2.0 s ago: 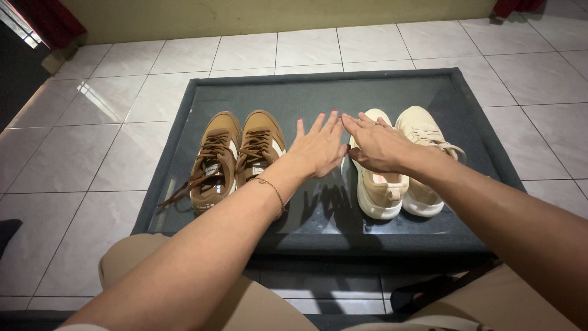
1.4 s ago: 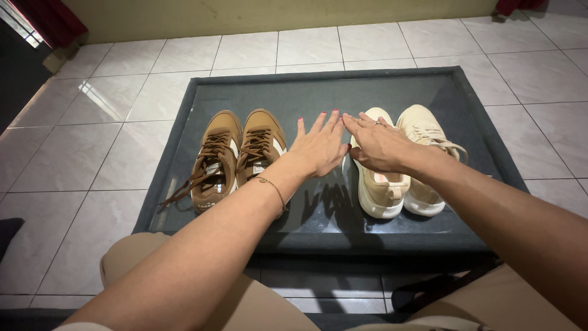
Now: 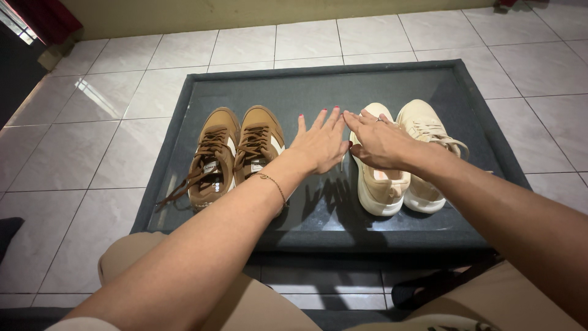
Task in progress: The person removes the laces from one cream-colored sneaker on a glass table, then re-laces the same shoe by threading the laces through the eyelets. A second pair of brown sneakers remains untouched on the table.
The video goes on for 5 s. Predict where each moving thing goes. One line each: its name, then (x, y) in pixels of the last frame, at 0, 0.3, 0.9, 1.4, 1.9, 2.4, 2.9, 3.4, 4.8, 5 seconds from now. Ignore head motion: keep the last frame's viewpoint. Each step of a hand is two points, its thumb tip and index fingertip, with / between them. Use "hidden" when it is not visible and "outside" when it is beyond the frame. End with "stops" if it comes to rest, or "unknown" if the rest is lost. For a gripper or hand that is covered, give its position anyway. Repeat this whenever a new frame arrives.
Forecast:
cream sneaker: (379, 171) (379, 171) (379, 171) (379, 171) (379, 171) (379, 171) (385, 161) (385, 159) (387, 163) (387, 168)
cream sneaker: (428, 145) (428, 145) (428, 145) (428, 145) (428, 145) (430, 157) (428, 157) (430, 156) (441, 148) (440, 147)
left hand: (345, 147)/(341, 116) (347, 148)/(343, 117) (356, 149)/(350, 120) (370, 149)/(364, 119) (379, 164)/(383, 134) (379, 178)/(389, 153) (377, 182)/(385, 156) (380, 180)/(380, 153) (395, 204)/(374, 179) (390, 206)/(362, 179)
right hand: (352, 149)/(347, 112) (354, 151)/(349, 114) (360, 154)/(356, 117) (374, 148)/(369, 116) (396, 150)/(396, 122) (424, 160)/(415, 134) (438, 166)/(432, 128) (443, 158)/(449, 141) (452, 154)/(471, 133) (446, 151)/(463, 131)

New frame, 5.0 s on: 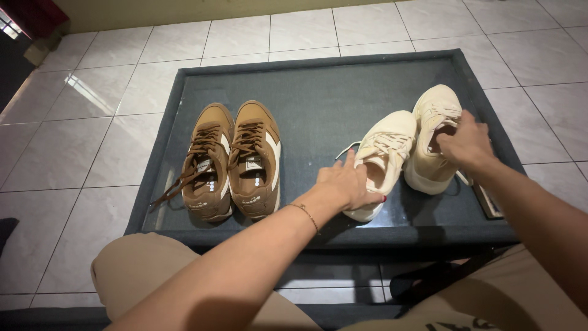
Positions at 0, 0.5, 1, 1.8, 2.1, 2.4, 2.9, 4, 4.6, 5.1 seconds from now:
cream sneaker: (380, 160) (373, 166) (364, 175) (354, 175) (352, 174) (352, 174) (353, 175) (352, 167) stops
cream shoelace: (389, 143) (389, 143) (389, 143) (347, 159) (343, 159) (344, 159) (343, 160) (353, 148) (362, 149) (364, 152)
left hand: (385, 198)/(358, 172) (371, 204)/(345, 180) (352, 209)/(331, 190) (329, 174)/(321, 155) (329, 170)/(321, 156) (329, 166)/(321, 155) (340, 163)/(323, 155) (344, 167)/(334, 142) (348, 170)/(349, 148) (350, 172)/(358, 149)
right hand: (441, 141)/(457, 121) (420, 133)/(434, 108) (381, 152)/(377, 141) (368, 160)/(362, 154) (367, 160)/(362, 153) (369, 162)/(364, 158) (363, 163)/(361, 162) (364, 169)/(378, 157) (377, 156)/(381, 154) (372, 159)/(378, 155)

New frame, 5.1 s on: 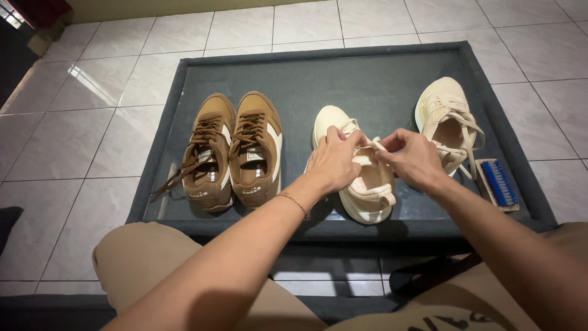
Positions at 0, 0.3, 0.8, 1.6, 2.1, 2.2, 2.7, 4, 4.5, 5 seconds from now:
left hand: (353, 167)/(362, 143) (362, 154)/(355, 149) (362, 150)/(351, 154) (367, 151)/(361, 151) (366, 149)/(359, 149) (364, 149)/(359, 149) (363, 149)/(359, 150) (357, 148)/(355, 152) (355, 145)/(353, 147) (354, 146)/(352, 148)
right hand: (376, 154)/(382, 150) (371, 156)/(383, 151) (367, 161)/(381, 151) (372, 153)/(376, 150) (372, 152)/(376, 148) (372, 152)/(376, 148) (372, 152)/(377, 148) (372, 154)/(376, 148) (369, 152)/(373, 146) (367, 153)/(366, 145)

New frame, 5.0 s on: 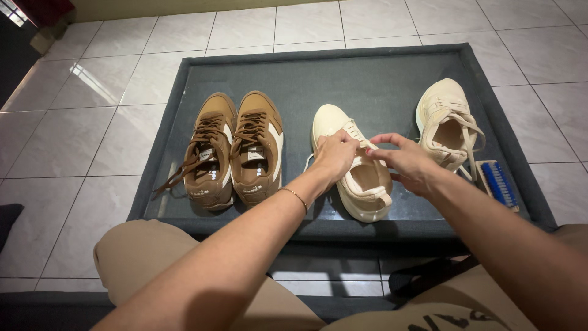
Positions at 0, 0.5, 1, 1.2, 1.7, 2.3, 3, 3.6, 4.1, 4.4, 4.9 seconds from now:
cream shoelace: (365, 143) (363, 140) (371, 136) (375, 129) (384, 118) (369, 145) stops
right hand: (369, 153)/(369, 145) (375, 136)/(363, 141) (392, 119)/(378, 121) (393, 108)/(384, 104) (406, 83)/(401, 73) (371, 155)/(368, 139) (369, 153)/(367, 141) (368, 151)/(366, 140) (370, 153)/(368, 140) (370, 152)/(369, 139) (370, 152)/(373, 137)

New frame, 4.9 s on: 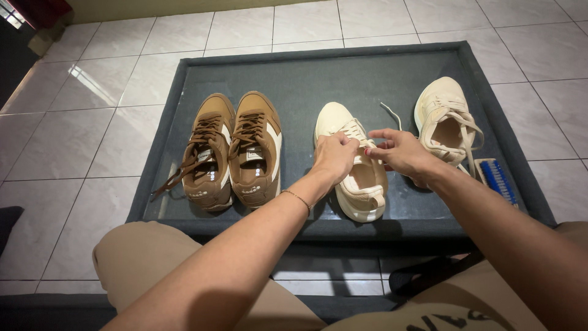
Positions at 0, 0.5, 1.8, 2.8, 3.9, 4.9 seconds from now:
right hand: (368, 152)/(371, 136) (368, 152)/(368, 139) (380, 134)/(369, 145) (383, 129)/(379, 134) (391, 133)/(383, 137) (391, 133)/(383, 138)

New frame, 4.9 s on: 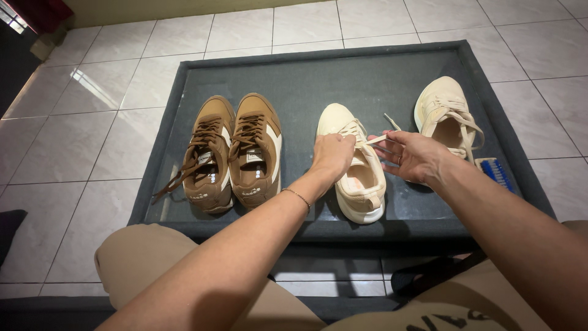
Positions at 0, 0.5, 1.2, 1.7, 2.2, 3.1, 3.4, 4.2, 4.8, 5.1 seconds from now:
left hand: (351, 137)/(348, 153) (347, 137)/(346, 158) (348, 137)/(348, 158) (354, 142)/(349, 151) (362, 148)/(356, 153) (359, 143)/(350, 144) stops

